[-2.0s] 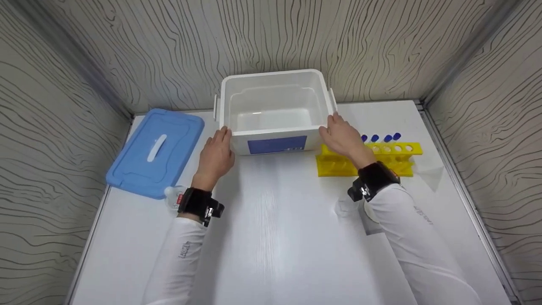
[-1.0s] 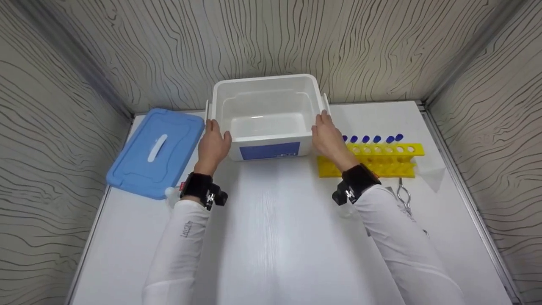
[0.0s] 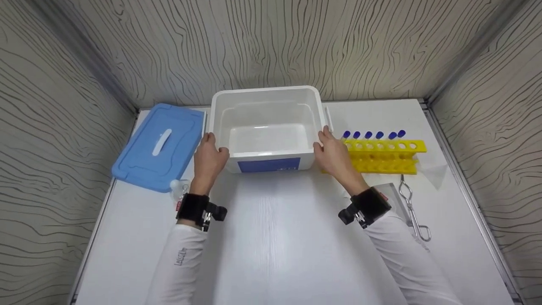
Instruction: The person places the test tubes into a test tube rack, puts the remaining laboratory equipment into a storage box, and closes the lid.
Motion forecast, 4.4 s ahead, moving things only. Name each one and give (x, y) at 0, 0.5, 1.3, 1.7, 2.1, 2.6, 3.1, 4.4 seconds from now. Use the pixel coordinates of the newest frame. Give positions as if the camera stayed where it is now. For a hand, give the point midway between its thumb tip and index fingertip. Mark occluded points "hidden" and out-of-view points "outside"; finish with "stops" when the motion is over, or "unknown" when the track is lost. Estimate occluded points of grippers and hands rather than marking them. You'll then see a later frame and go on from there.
white plastic storage box: (268, 129) (268, 138) (268, 145) stops
small graduated cylinder with blue base: hidden hidden hidden hidden hidden (195, 196) (195, 196) (188, 182)
left hand: (222, 147) (222, 158) (224, 153) (222, 154) (222, 156) (203, 170) (203, 188) (190, 186)
right hand: (323, 144) (327, 156) (323, 143) stops

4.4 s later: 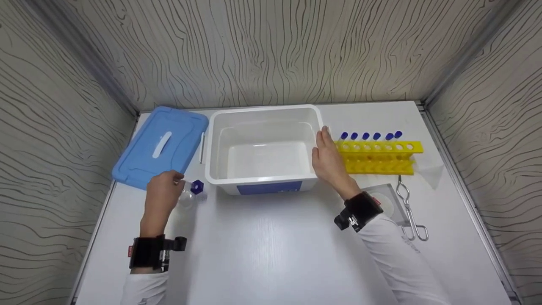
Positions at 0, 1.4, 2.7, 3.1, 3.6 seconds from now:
small graduated cylinder with blue base: (188, 183) (232, 162) (232, 167) stops
left hand: (190, 187) (236, 158) (235, 167) (236, 165) (238, 159)

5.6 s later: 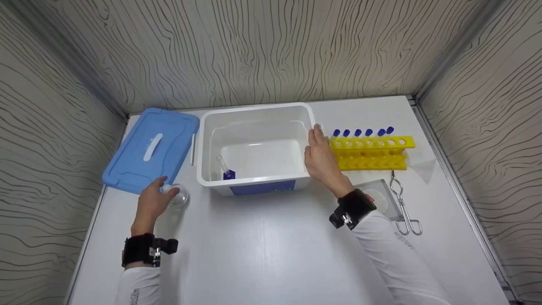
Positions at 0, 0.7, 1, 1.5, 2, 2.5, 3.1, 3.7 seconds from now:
glass alcohol lamp with white cap: (175, 195) (175, 194) (176, 194) (170, 190) (154, 165) (177, 133) (233, 137) (245, 154)
left hand: (179, 190) (183, 197) (185, 196) (177, 190) (164, 165) (187, 133) (245, 143) (258, 163)

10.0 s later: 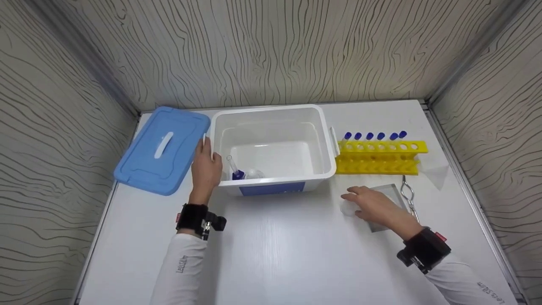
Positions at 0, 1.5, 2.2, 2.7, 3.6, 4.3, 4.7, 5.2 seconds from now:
small clear beaker: (350, 206) (300, 148) (283, 164) (281, 171) stops
right hand: (355, 213) (310, 147) (288, 165) (284, 179) (278, 181) (286, 151) (324, 150) (363, 167)

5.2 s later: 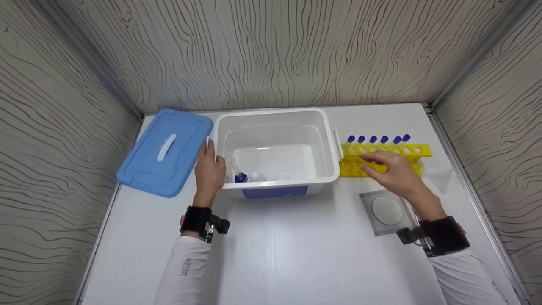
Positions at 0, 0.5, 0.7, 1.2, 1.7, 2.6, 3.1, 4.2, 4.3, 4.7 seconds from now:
square wire gauze with white center: (387, 211) (387, 211) (387, 211) (387, 211) (388, 210) (383, 210) (382, 212) (371, 189) (370, 180) (359, 152)
right hand: (367, 171) (373, 191) (372, 198) (378, 210) (379, 211) (375, 210) (378, 208) (381, 185) (382, 177) (376, 147)

